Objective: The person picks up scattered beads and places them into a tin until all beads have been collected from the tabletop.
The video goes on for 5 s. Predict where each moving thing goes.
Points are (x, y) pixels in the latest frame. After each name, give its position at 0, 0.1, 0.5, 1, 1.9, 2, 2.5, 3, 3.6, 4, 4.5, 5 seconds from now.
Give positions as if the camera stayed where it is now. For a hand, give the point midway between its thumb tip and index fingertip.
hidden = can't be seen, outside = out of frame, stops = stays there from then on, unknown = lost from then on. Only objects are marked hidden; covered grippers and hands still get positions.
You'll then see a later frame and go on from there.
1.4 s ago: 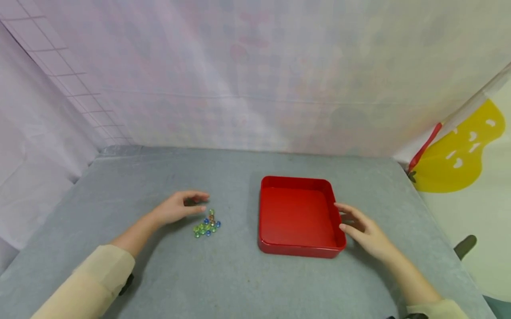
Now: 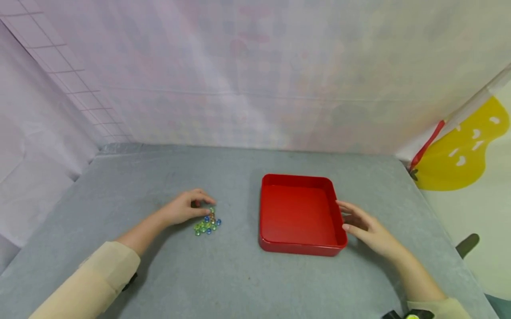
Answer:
green glass bead: (212, 209) (212, 209) (212, 209) (212, 210) (211, 205) (210, 204) (209, 200) (214, 195) (226, 194) (236, 194) (248, 193) (261, 196)
left hand: (221, 207) (222, 207) (223, 209) (223, 209) (222, 205) (221, 204) (220, 202) (224, 195) (236, 195) (247, 194) (259, 194) (269, 197)

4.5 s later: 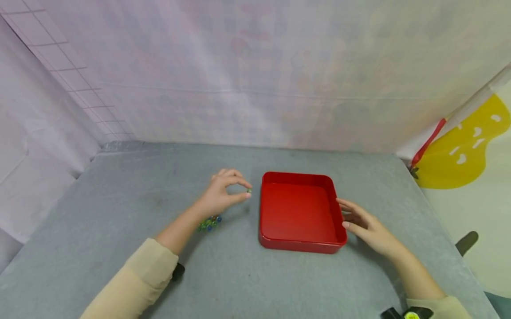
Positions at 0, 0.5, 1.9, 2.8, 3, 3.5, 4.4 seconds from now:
green glass bead: (248, 191) (261, 193) (280, 201) (305, 218) stops
left hand: (259, 192) (270, 195) (288, 202) (284, 200) (282, 200) (275, 201) (256, 204)

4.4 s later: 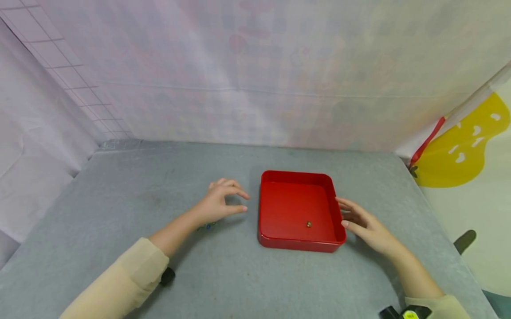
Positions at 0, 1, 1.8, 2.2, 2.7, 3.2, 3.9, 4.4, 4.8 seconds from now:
left hand: (256, 204) (234, 204) (217, 208) (215, 211) stops

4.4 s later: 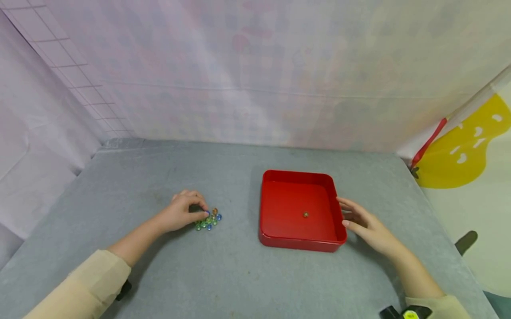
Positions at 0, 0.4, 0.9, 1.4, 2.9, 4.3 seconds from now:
blue glass bead: (208, 212) (209, 210) (212, 207) (214, 207) (254, 197) (286, 207)
left hand: (218, 213) (218, 211) (221, 208) (223, 208) (262, 199) (293, 208)

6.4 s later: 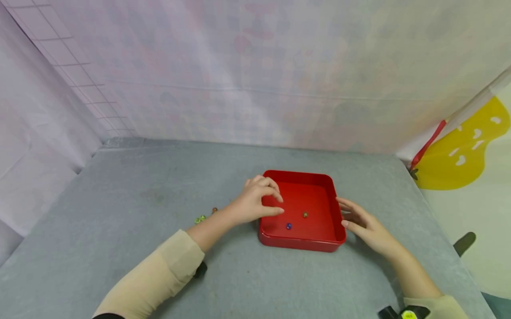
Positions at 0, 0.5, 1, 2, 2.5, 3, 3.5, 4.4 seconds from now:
left hand: (288, 206) (284, 207) (276, 208) (256, 209) (245, 209) (236, 212) (222, 214) (207, 217)

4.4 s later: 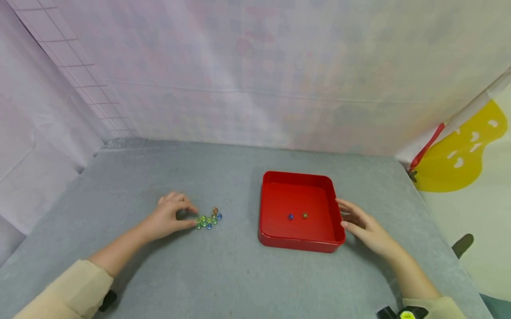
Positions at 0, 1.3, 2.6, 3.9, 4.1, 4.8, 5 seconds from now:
green glass bead: (198, 222) (198, 221) (200, 216) (228, 203) (232, 202) (247, 203) (251, 204)
left hand: (207, 217) (209, 221) (212, 215) (238, 204) (242, 204) (257, 204) (261, 205)

